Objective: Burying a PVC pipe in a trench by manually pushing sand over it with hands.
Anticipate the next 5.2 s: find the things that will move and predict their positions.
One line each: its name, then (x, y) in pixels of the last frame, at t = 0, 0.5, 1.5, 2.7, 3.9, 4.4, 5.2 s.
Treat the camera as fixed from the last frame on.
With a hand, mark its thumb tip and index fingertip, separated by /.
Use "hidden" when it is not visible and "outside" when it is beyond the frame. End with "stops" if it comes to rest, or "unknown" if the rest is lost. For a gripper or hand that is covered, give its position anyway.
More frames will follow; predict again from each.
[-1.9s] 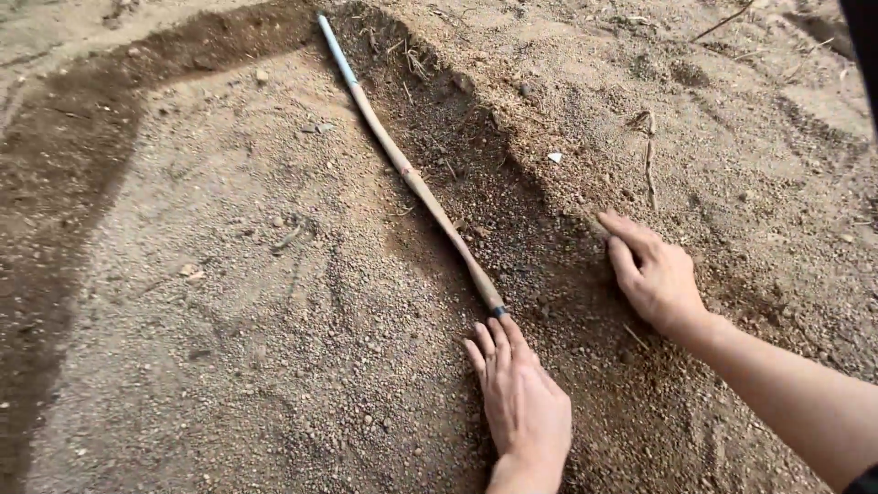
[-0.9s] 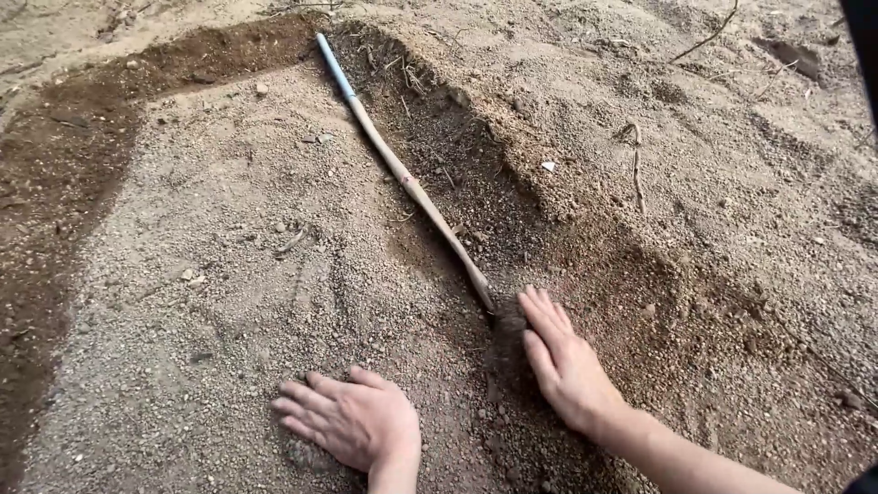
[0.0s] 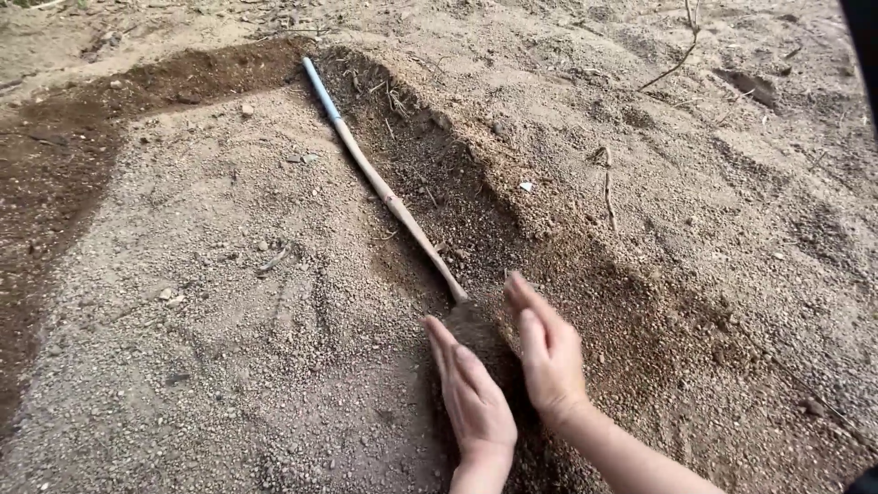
left hand: (462, 349)/(431, 319) (529, 334)/(487, 305) (432, 332)/(398, 312) (405, 362)/(380, 331) (439, 198)/(420, 166) (439, 189)/(425, 163) (358, 167)/(354, 146)
right hand: (525, 311)/(518, 270) (625, 297)/(633, 264) (472, 342)/(483, 280) (437, 338)/(422, 289) (501, 169)/(491, 125) (484, 173)/(481, 136) (468, 163)/(475, 156)

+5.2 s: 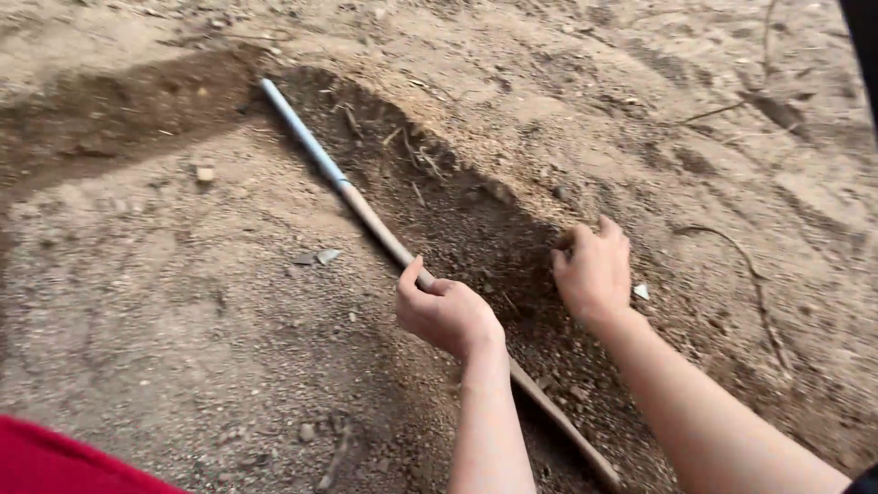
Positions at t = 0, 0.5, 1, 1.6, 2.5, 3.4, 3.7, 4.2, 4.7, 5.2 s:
rough grey-brown stone: hidden hidden hidden (524, 186) (524, 186) (524, 186) (501, 188) (478, 219) (481, 249) (466, 260)
left hand: (432, 294)/(418, 261) (396, 304)/(392, 274) (384, 318)/(332, 324) (386, 319)/(351, 310) (397, 317)/(361, 300) (457, 268)/(407, 263) (464, 264)/(412, 263) (448, 265)/(406, 263) (439, 287)/(382, 295) (471, 307)/(421, 297)
right hand: (553, 257)/(562, 247) (681, 138)/(681, 130) (546, 206)/(545, 194) (500, 205)/(488, 182) (442, 313)/(448, 255) (468, 286)/(473, 244) (491, 203)/(508, 144) (492, 219)/(482, 196) (476, 266)/(490, 237) (482, 282)/(475, 262)

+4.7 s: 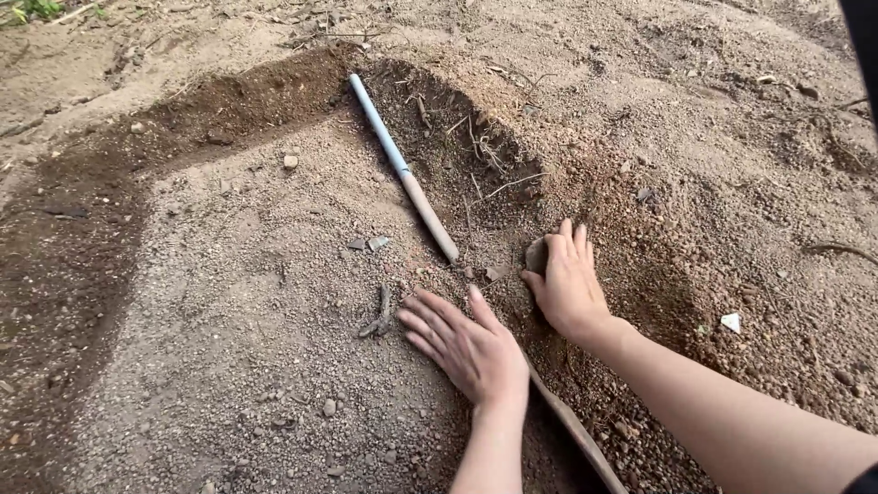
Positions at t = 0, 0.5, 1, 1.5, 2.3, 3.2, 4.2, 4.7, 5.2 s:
rough grey-brown stone: (539, 255) (517, 265) (690, 58) (706, 64) stops
left hand: (472, 293)/(415, 294) (508, 318)/(452, 301) (511, 319)/(448, 304) (504, 329)/(450, 301) (490, 325)/(453, 302) (384, 321)/(335, 303) (536, 397)/(497, 356) (473, 335)/(439, 285) unknown
right hand: (526, 274)/(547, 244) (524, 292)/(518, 270) (620, 223)/(647, 199) (489, 272)/(476, 242) (651, 267)/(668, 249) (492, 315)/(507, 270) (530, 310)/(537, 254) (502, 271)/(492, 215) (497, 193)/(489, 155)

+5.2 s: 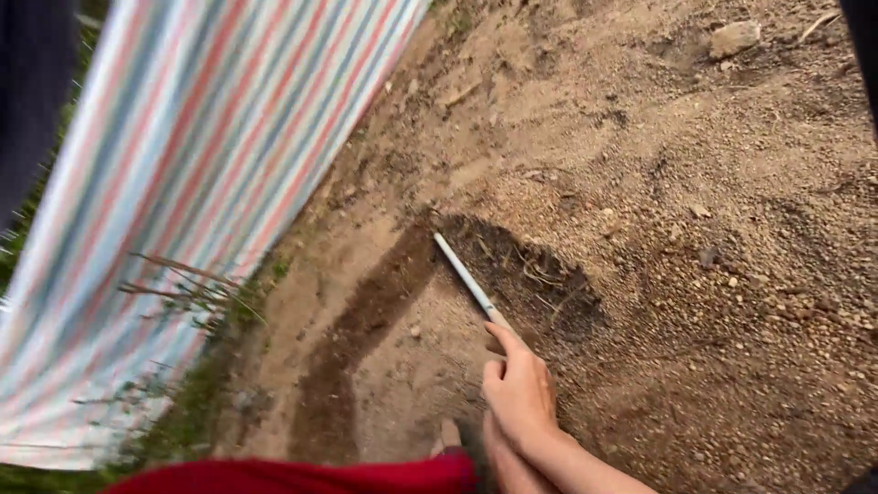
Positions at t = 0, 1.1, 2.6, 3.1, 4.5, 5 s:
short pale stick: hidden hidden (501, 251) (509, 250) (539, 167) (628, 176)
flat tan stone: hidden hidden (503, 234) (503, 234) (492, 189) (494, 161)
right hand: (502, 366)/(490, 325) (540, 304)/(540, 279) (515, 182)/(514, 195) (521, 234)/(539, 245) (538, 197)/(535, 194) (555, 234)/(560, 226)

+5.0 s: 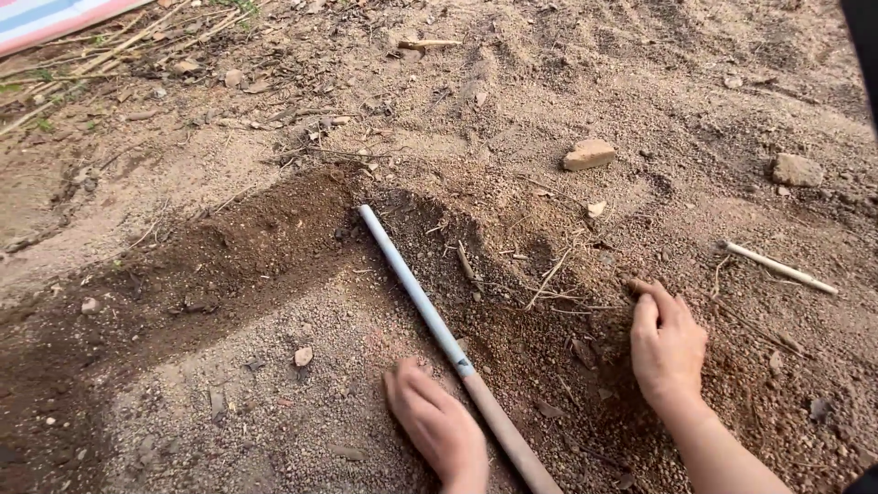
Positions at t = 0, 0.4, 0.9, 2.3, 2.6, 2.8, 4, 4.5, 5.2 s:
left hand: (412, 369)/(413, 349) (477, 367)/(448, 343) (356, 398)/(308, 411) (464, 378)/(431, 356) (481, 393)/(476, 397) (461, 382)/(466, 396) (382, 358)/(375, 333) (471, 347)/(442, 313) (484, 340)/(437, 319)
right hand: (652, 296)/(634, 282) (589, 319)/(581, 292) (575, 338)/(588, 300) (484, 297)/(473, 273) (466, 322)/(450, 285) (541, 314)/(555, 276) (450, 383)/(440, 331) (486, 389)/(495, 334) (492, 389)/(492, 339)

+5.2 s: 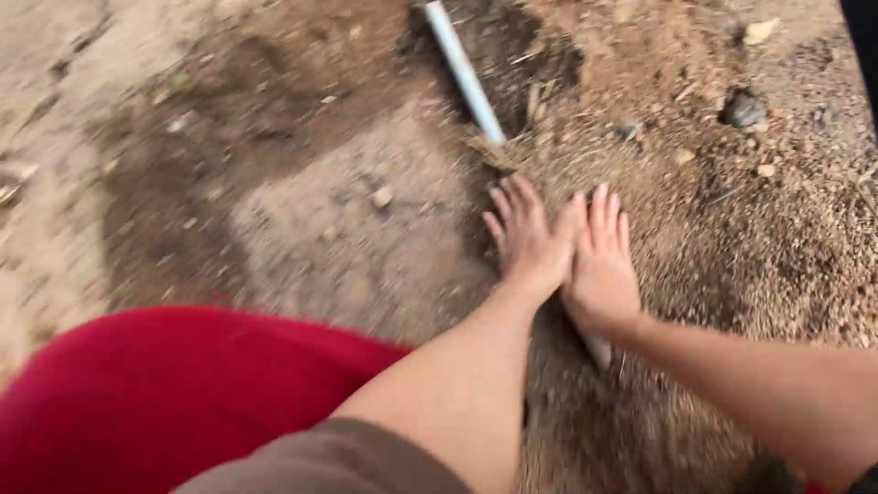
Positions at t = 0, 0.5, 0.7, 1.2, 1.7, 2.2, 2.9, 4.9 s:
left hand: (568, 209)/(519, 175) outside/(259, 347) unknown
right hand: (564, 248)/(574, 199) outside unknown

